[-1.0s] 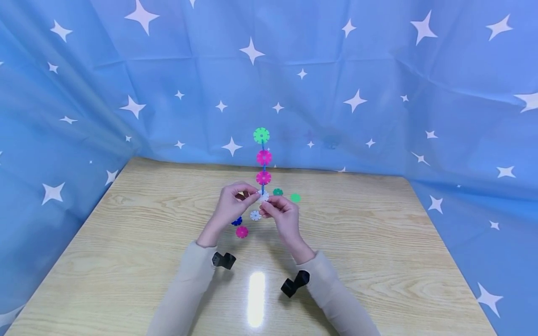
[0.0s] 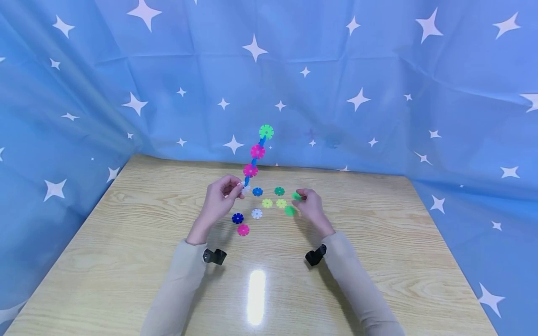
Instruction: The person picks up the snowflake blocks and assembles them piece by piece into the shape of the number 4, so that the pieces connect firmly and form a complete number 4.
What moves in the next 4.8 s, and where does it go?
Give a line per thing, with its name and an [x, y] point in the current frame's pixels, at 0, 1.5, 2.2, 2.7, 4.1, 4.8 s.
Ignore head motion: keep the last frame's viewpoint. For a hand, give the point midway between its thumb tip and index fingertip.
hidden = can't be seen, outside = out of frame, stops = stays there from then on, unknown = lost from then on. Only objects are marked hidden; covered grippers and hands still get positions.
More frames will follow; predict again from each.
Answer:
multicolored snowflake block assembly: [250, 171] [253, 173] [258, 175] [264, 178] [266, 177] [259, 173]
light green snowflake block: [297, 197] [292, 200] [272, 197] [264, 192] [264, 190] [255, 187]
right hand: [301, 197] [301, 197] [281, 195] [273, 190] [268, 190] [293, 206]

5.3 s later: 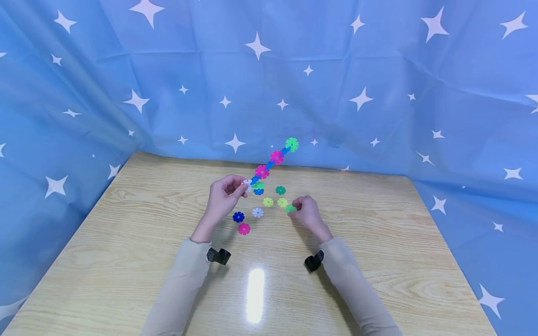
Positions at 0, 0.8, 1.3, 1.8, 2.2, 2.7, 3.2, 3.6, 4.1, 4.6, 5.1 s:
light green snowflake block: [290, 208] [288, 206] [278, 195] [274, 189] [274, 188] [271, 191] [274, 188] [269, 187] stops
right hand: [297, 209] [298, 204] [289, 193] [286, 188] [285, 188] [282, 192] [283, 191] [293, 199] [288, 201] [289, 205] [291, 199]

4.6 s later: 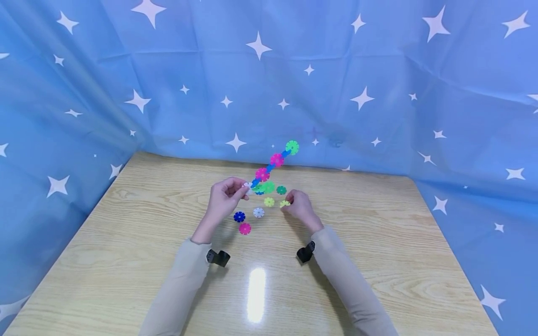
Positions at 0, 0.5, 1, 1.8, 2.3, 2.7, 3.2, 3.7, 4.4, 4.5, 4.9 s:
yellow snowflake block: [284, 203] [283, 203] [283, 192] [279, 189] [282, 181] [282, 183] [280, 184] [279, 186] [277, 180] [277, 182] [281, 185]
right hand: [290, 205] [292, 199] [293, 187] [291, 184] [291, 179] [292, 181] [290, 183] [289, 183] stops

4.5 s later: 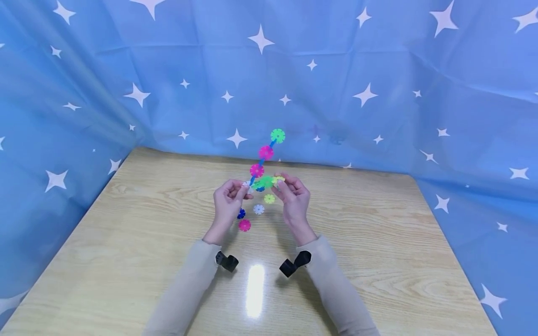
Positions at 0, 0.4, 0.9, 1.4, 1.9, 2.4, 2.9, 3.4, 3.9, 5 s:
multicolored snowflake block assembly: [257, 171] [264, 168] [265, 168] [258, 168] [258, 165] [257, 163] [258, 164] [258, 165] [263, 163] [248, 161]
light green snowflake block: [258, 184] [261, 182] [263, 182] [257, 182] [256, 179] [255, 178] [255, 179] [255, 179] [259, 178] [245, 174]
light green snowflake block: [267, 181] [271, 181] [273, 181] [267, 180] [267, 177] [266, 176] [267, 177] [266, 176] [271, 175] [256, 171]
yellow snowflake block: [278, 179] [282, 182] [285, 181] [280, 180] [278, 177] [279, 175] [279, 178] [278, 176] [283, 175] [266, 172]
left hand: [254, 187] [258, 180] [268, 184] [272, 184] [271, 181] [270, 180] [272, 180] [272, 180] [276, 180] [261, 174]

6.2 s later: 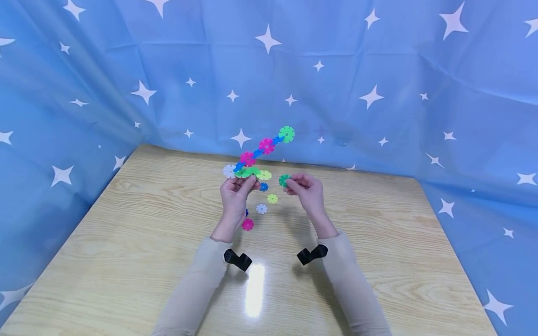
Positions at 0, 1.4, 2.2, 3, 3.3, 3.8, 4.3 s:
multicolored snowflake block assembly: [248, 160] [250, 161] [242, 162] [217, 160] [217, 159] [219, 160] [222, 162]
light green snowflake block: [243, 174] [246, 175] [238, 175] [212, 174] [213, 174] [216, 174] [219, 176]
light green snowflake block: [254, 173] [257, 174] [248, 175] [223, 173] [224, 173] [226, 173] [230, 175]
yellow snowflake block: [264, 175] [267, 177] [259, 177] [235, 173] [236, 173] [237, 173] [240, 175]
dark green snowflake block: [284, 180] [278, 177] [270, 177] [247, 171] [248, 171] [249, 172] [251, 174]
yellow snowflake block: [272, 199] [272, 199] [272, 199] [272, 199] [272, 197] [275, 197] [273, 184]
left hand: [260, 176] [265, 176] [275, 182] [251, 175] [252, 175] [253, 176] [256, 177]
right hand: [294, 180] [290, 177] [283, 180] [283, 194] [278, 197] [282, 198] [282, 181]

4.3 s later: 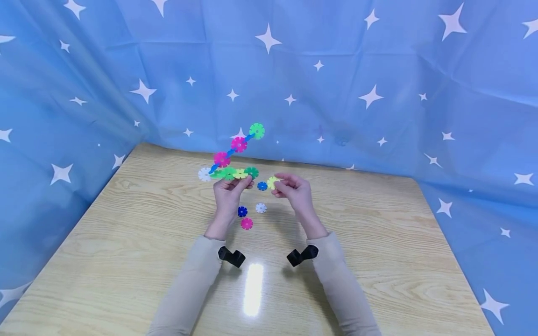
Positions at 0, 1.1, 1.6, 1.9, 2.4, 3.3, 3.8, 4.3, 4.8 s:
multicolored snowflake block assembly: [222, 161] [232, 160] [234, 162] [238, 162] [236, 164] [228, 161] stops
light green snowflake block: [219, 175] [228, 174] [230, 177] [235, 177] [234, 179] [224, 175] stops
light green snowflake block: [230, 174] [238, 174] [240, 176] [246, 175] [244, 177] [235, 174] stops
yellow snowflake block: [240, 174] [250, 174] [252, 176] [256, 176] [255, 176] [246, 172] stops
dark green snowflake block: [251, 173] [261, 173] [263, 174] [268, 172] [266, 173] [257, 169] stops
yellow snowflake block: [273, 183] [273, 173] [275, 174] [281, 171] [280, 172] [269, 170] stops
white snowflake block: [261, 208] [261, 208] [261, 208] [261, 208] [261, 208] [261, 208] [261, 207] [264, 209] [276, 192]
left hand: [256, 176] [266, 177] [270, 177] [274, 176] [273, 176] [263, 173] stops
right hand: [281, 180] [283, 170] [283, 170] [288, 169] [286, 171] [270, 199] [266, 208] [271, 209] [284, 189]

